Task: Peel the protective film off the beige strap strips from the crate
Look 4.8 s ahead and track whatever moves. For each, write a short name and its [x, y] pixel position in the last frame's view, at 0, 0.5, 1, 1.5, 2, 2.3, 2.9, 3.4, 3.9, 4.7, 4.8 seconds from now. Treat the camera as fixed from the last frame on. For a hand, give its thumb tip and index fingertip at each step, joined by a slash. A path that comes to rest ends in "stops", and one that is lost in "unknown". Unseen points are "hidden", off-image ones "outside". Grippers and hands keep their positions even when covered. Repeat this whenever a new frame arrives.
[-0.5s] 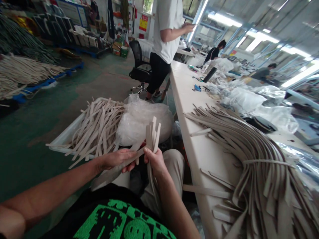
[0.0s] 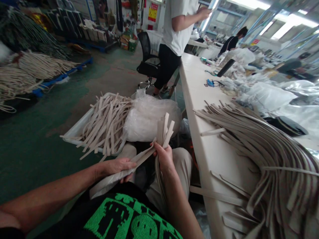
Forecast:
bundle of beige strap strips: [161, 147] [169, 150] [168, 149] [166, 152] [164, 149] [164, 149] [155, 149] [152, 145] [170, 145] [157, 151] [154, 153]
beige strap strip in clear film: [117, 175] [110, 156] [73, 113] hidden hidden hidden hidden hidden hidden hidden hidden
clear plastic film sleeve: hidden hidden hidden hidden hidden [120, 143] [120, 137] [136, 148] [133, 148] [114, 139] [107, 138]
left hand: [138, 163]/[128, 178] [89, 135]/[90, 143] [69, 84]/[74, 84] unknown
right hand: [153, 141]/[152, 144] [162, 140]/[164, 140] [164, 140]/[163, 142] [163, 139]/[160, 140] [161, 139]/[159, 141] [160, 139]/[158, 141] [147, 144]/[147, 144] [144, 140]/[146, 142] [163, 136]/[166, 139] [155, 138]/[152, 144] [152, 143]/[148, 149]

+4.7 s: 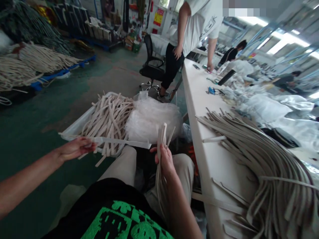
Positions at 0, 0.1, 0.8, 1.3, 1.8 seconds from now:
bundle of beige strap strips: [161, 156] [159, 157] [148, 166] stops
clear plastic film sleeve: [117, 141] [110, 139] [127, 141] [128, 142] [132, 145]
left hand: [94, 141]/[91, 145] [84, 124]/[81, 132] [127, 135]/[125, 140] [130, 137]/[127, 142] [137, 153]/[137, 159]
right hand: [161, 143]/[156, 148] [157, 147]/[152, 154] [139, 165]/[142, 169] [138, 165]/[142, 166] [137, 162]/[138, 162]

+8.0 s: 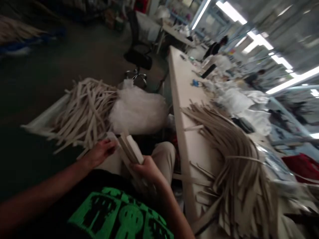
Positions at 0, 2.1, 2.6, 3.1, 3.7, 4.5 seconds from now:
bundle of beige strap strips: [134, 158] hidden hidden [160, 158] [146, 148] [159, 145]
beige strap strip in clear film: [122, 153] hidden hidden [105, 171] [120, 185] [110, 174]

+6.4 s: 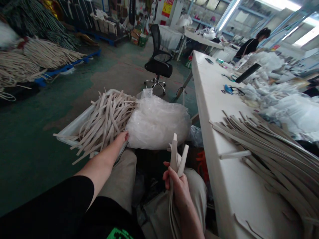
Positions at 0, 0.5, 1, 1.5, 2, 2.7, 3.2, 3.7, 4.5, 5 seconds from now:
bundle of beige strap strips: [175, 173] [170, 171] [163, 168] [132, 159] [139, 166] [145, 167] [148, 164] [145, 166] [143, 166] [140, 166]
clear plastic film sleeve: hidden [121, 141] [108, 146] [116, 151] [126, 147] [134, 172] [141, 180] [135, 168] [129, 182] [127, 175]
left hand: [129, 129]/[130, 131] [121, 141]/[117, 143] [105, 144]/[103, 146] [120, 146]/[118, 149] [120, 125]/[122, 127] [119, 130]/[111, 134] [109, 235]/[109, 232] [133, 167]/[134, 162] [133, 176]/[133, 170] [130, 193]/[129, 191]
right hand: [168, 165]/[164, 163] [163, 163]/[160, 161] [153, 163]/[154, 163] [118, 160]/[121, 153] [125, 166]/[127, 159] [135, 164]/[135, 168] [136, 163]/[139, 169] [134, 168]/[139, 173] [132, 170]/[136, 172] [131, 170]/[136, 173]

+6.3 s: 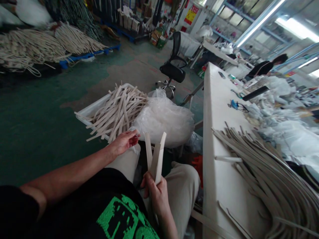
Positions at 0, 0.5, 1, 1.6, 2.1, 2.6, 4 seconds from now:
bundle of beige strap strips: [154, 176] [150, 172] [150, 172] [150, 172] [147, 170] [153, 173] [156, 170]
clear plastic film sleeve: [135, 138] [136, 137] [135, 137] [135, 137] [133, 137] [127, 137] [130, 145]
left hand: [138, 130]/[136, 134] [139, 131]/[136, 135] [137, 130]/[136, 134] [139, 131]/[136, 135] [141, 142]/[139, 144] [142, 162]/[140, 163] [139, 161]/[141, 155]
right hand: [147, 173]/[144, 181] [143, 175]/[143, 186] [143, 174]/[142, 184] [143, 173]/[142, 184] [140, 173]/[141, 181] [147, 167]/[141, 177] [145, 170]/[146, 178]

